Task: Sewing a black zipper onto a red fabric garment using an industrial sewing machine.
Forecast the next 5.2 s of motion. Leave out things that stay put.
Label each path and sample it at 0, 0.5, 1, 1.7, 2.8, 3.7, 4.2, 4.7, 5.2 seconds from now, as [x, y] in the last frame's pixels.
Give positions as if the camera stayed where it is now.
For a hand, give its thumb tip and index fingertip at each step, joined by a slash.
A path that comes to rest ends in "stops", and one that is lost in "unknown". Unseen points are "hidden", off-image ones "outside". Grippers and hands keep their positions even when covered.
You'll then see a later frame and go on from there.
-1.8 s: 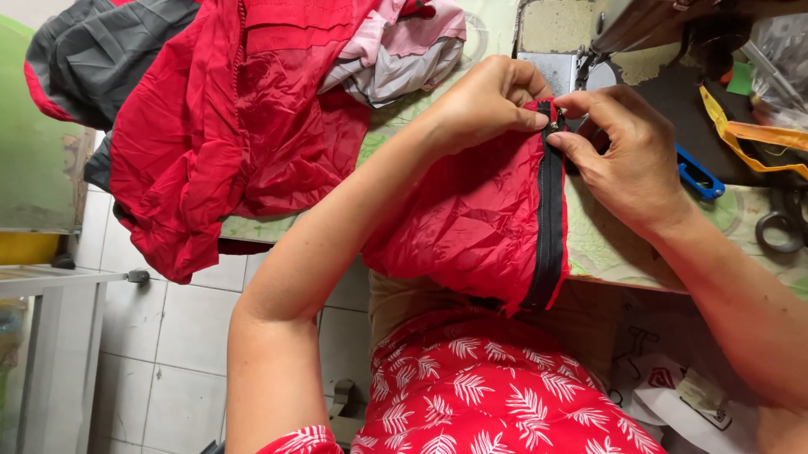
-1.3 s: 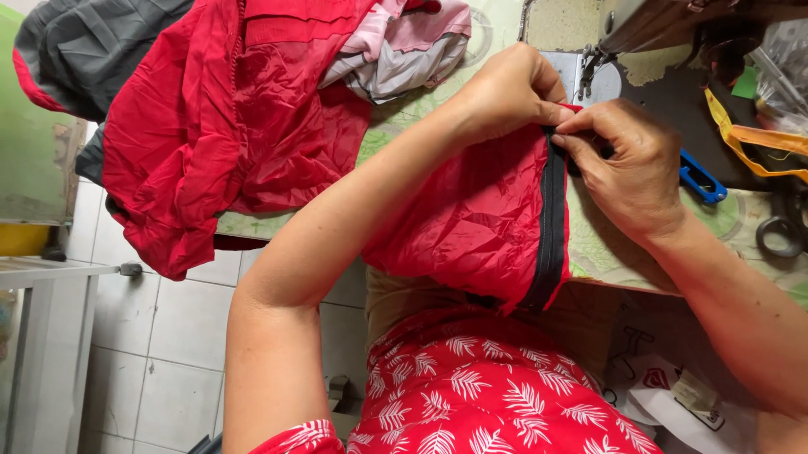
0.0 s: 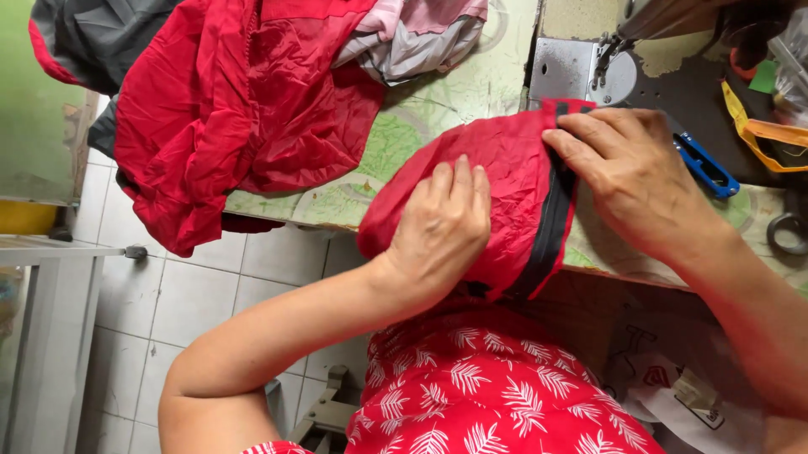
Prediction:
red fabric piece with black zipper: [505, 195] [514, 132] [497, 138] [509, 116] [524, 97] [527, 80] [528, 59] stops
left hand: [471, 189]/[477, 167] [560, 153]/[572, 100] [559, 187]/[576, 126] [570, 159]/[586, 75] [573, 141]/[598, 58] [575, 122]/[600, 34] [591, 85]/[594, 62] [595, 108]/[580, 109] [589, 111]/[576, 123]
right hand: [582, 161]/[549, 132] [623, 219]/[603, 177] [641, 143]/[595, 106] [667, 101]/[621, 68] [640, 112]/[609, 94] [635, 111]/[616, 75] [603, 127]/[600, 114] [604, 124]/[603, 119] [605, 127]/[604, 120]

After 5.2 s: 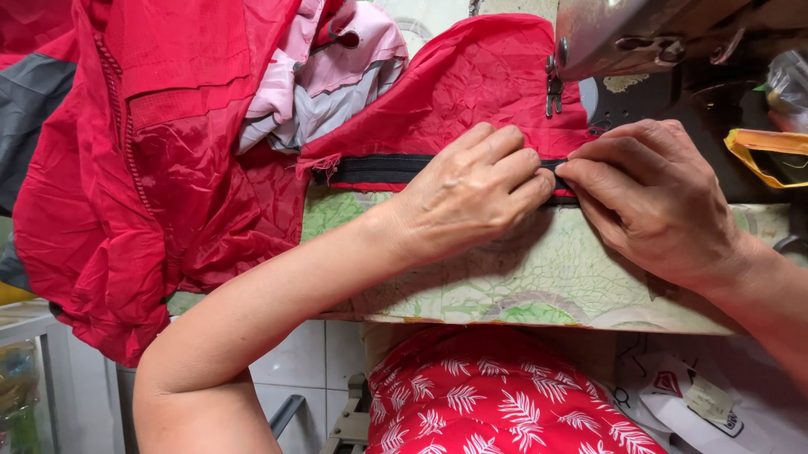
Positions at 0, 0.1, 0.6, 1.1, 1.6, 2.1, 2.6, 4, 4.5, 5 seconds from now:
red fabric piece with black zipper: [461, 111] [461, 110] [462, 110] [467, 97] [463, 79] [460, 66] [458, 61] [463, 61] [464, 54] [459, 54]
left hand: [542, 171]/[529, 185] [541, 175]/[527, 189] [534, 183]/[541, 175] [540, 164]/[542, 162] [547, 139]/[528, 154] [536, 123]/[519, 141] [536, 123]/[516, 133] [536, 107]/[523, 127] [542, 107]/[528, 119] [540, 103]/[522, 125]
right hand: [567, 174]/[565, 168] [570, 174]/[565, 168] [581, 184]/[568, 168] [589, 166]/[568, 156] [590, 141]/[568, 134] [591, 132]/[570, 125] [594, 122]/[568, 115] unknown

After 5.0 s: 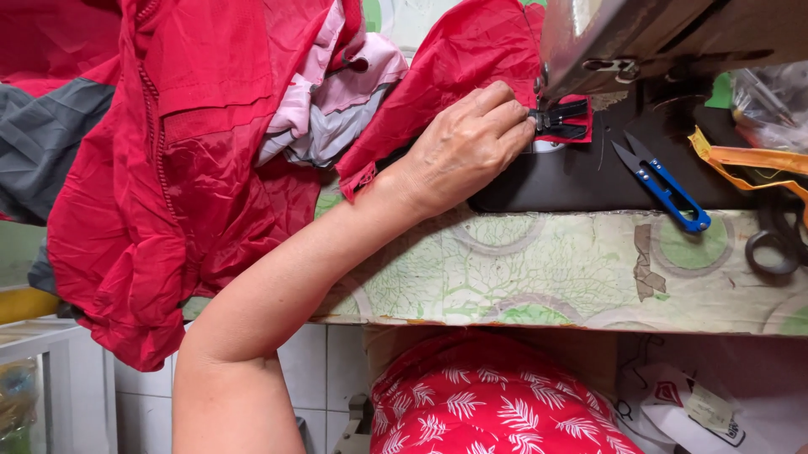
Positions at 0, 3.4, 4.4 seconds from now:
red fabric piece with black zipper: [457, 78] [461, 107] [378, 295]
blue thread snips: [664, 185] [664, 185] [552, 220]
left hand: [529, 119]/[514, 139] [540, 64]/[528, 34] [407, 187]/[383, 157]
right hand: [722, 234]/[688, 197] [732, 212]/[732, 189] [523, 220]/[538, 197]

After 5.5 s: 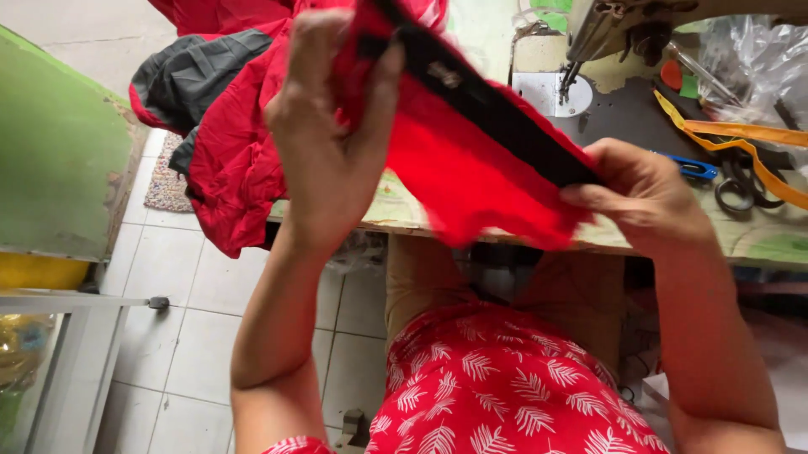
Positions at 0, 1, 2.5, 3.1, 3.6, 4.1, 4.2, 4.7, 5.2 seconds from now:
red fabric piece with black zipper: [473, 151] [484, 176] [487, 165] [495, 162] [495, 155] [504, 153] stops
left hand: [397, 51]/[379, 35] [543, 172]/[548, 169] [549, 150]/[552, 145] [545, 143]/[553, 138] [542, 146]/[553, 139] [546, 124]/[557, 119] [545, 118]/[557, 112] [544, 107]/[556, 101] [544, 111]/[558, 101]
right hand: [567, 196]/[568, 174] [592, 184]/[578, 165] [575, 138]/[564, 129] [583, 146]/[569, 138] [596, 120]/[578, 115] [581, 125]/[569, 113] [584, 119]/[568, 109] [600, 122]/[572, 104] [616, 120]/[577, 101]

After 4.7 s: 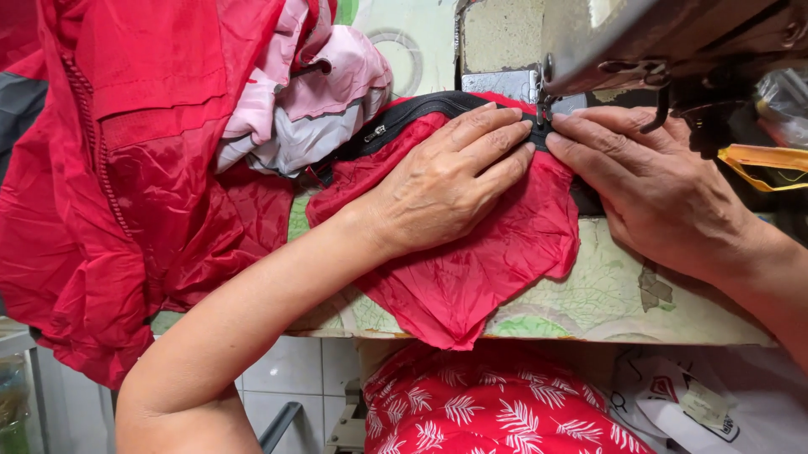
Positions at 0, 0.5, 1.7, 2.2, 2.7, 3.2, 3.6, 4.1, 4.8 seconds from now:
red fabric piece with black zipper: [454, 221] [454, 219] [450, 215] [448, 210] [448, 212] [448, 210] [449, 205] [445, 196] [442, 181]
left hand: [511, 168]/[530, 152] [511, 171]/[533, 150] [511, 158]/[531, 142] [509, 152]/[531, 137] [507, 156]/[533, 138] [504, 153]/[532, 135] [515, 161]/[535, 144] [512, 187]/[532, 151] [508, 172]/[531, 135]
right hand: [599, 166]/[556, 143] [623, 160]/[564, 136] [614, 157]/[556, 130] unknown

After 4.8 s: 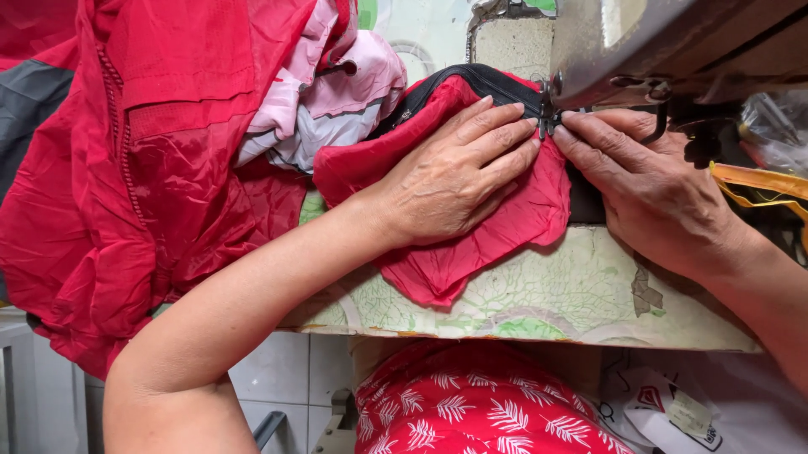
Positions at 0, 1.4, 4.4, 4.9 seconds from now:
red fabric piece with black zipper: [452, 187] [449, 152] [455, 182] [390, 416]
left hand: [517, 180]/[539, 146] [504, 215]/[537, 199] [397, 53]/[403, 84] [329, 349]/[296, 356]
right hand: [609, 163]/[559, 133] [612, 185]/[551, 163] unknown

